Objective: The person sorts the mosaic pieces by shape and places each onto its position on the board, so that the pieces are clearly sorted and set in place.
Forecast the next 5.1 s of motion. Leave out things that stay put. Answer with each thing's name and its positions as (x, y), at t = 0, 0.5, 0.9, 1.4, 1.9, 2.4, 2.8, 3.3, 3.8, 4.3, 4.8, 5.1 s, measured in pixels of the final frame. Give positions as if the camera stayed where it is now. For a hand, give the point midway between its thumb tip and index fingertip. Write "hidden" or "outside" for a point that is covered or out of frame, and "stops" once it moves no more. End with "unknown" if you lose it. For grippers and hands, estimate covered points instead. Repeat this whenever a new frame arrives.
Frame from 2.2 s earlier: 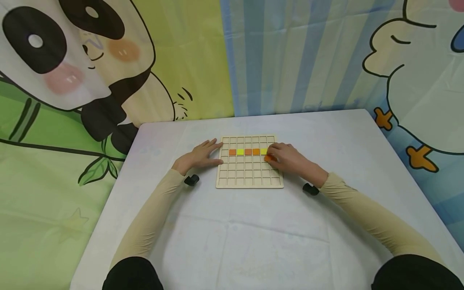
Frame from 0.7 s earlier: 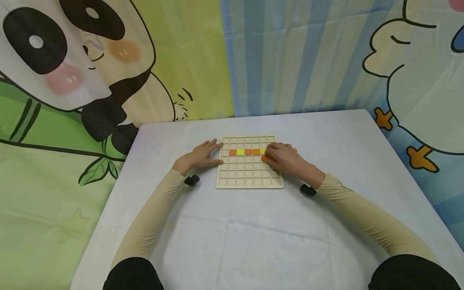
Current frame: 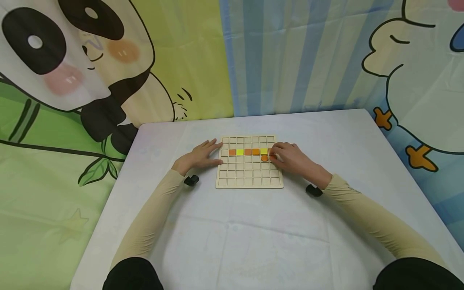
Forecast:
round orange mosaic piece: (294, 150) (294, 150) (294, 150) (294, 150) (294, 150) (293, 151) (293, 151) (294, 151) (292, 150) (289, 151) (282, 155) (277, 156)
right hand: (270, 158) (276, 158) (280, 157) (287, 154) (291, 151) (292, 151) (292, 152) (293, 151) (290, 150) (286, 152) (278, 155) (275, 157)

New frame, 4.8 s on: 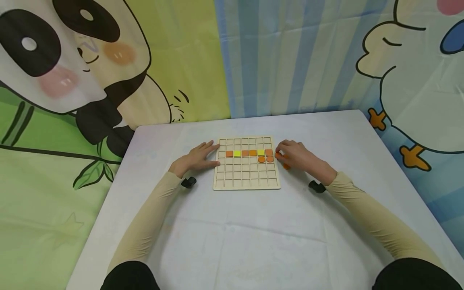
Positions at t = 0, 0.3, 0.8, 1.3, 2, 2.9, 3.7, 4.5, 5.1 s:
round orange mosaic piece: (278, 155) (274, 157) (271, 157) (266, 158) (258, 158) (254, 159) stops
right hand: (275, 156) (272, 158) (269, 159) (263, 160) (255, 161) (251, 161) (251, 161) (259, 161) (267, 160)

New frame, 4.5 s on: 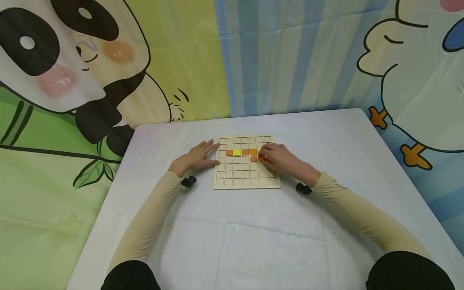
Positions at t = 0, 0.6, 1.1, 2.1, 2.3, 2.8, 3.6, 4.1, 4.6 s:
round orange mosaic piece: hidden hidden hidden (292, 161) (292, 161) (293, 158) (284, 157) (275, 155) (268, 155)
right hand: (259, 160) (267, 160) (279, 158) (292, 161) (292, 161) (293, 159) (284, 158) (274, 157) (266, 157)

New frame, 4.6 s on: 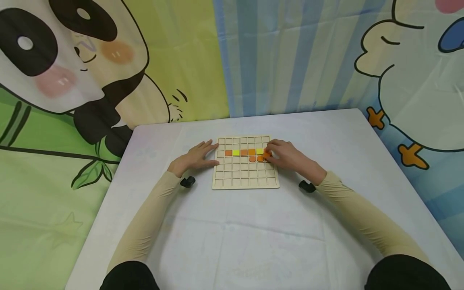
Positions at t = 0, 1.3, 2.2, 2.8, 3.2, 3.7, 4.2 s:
round orange mosaic piece: (267, 155) (248, 159) (245, 159) stops
right hand: (265, 157) (247, 160) (243, 160) (248, 159) (255, 160) (263, 160) (273, 161)

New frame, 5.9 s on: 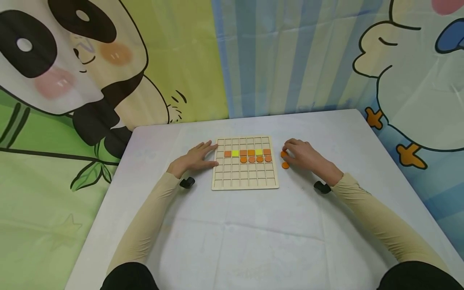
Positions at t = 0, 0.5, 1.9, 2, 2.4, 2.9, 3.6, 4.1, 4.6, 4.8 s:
round orange mosaic piece: (284, 155) (280, 154) (261, 155) (259, 156) (252, 158) (246, 159) (238, 160) stops
right hand: (283, 156) (278, 155) (258, 160) (256, 160) (250, 160) (244, 161) (235, 162) stops

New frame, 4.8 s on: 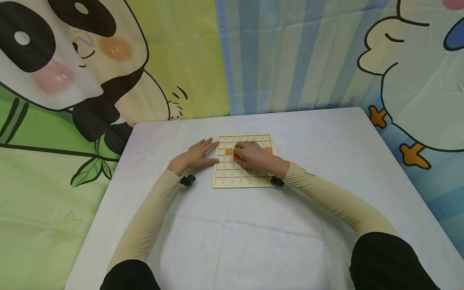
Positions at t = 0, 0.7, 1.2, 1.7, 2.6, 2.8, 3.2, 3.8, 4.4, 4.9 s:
round orange mosaic piece: hidden hidden hidden hidden hidden hidden (286, 163) (287, 163) (286, 158) (282, 155)
right hand: (233, 159) (237, 160) (245, 161) (254, 162) (268, 162) (271, 162) (280, 161) (286, 165) (285, 160) (282, 157)

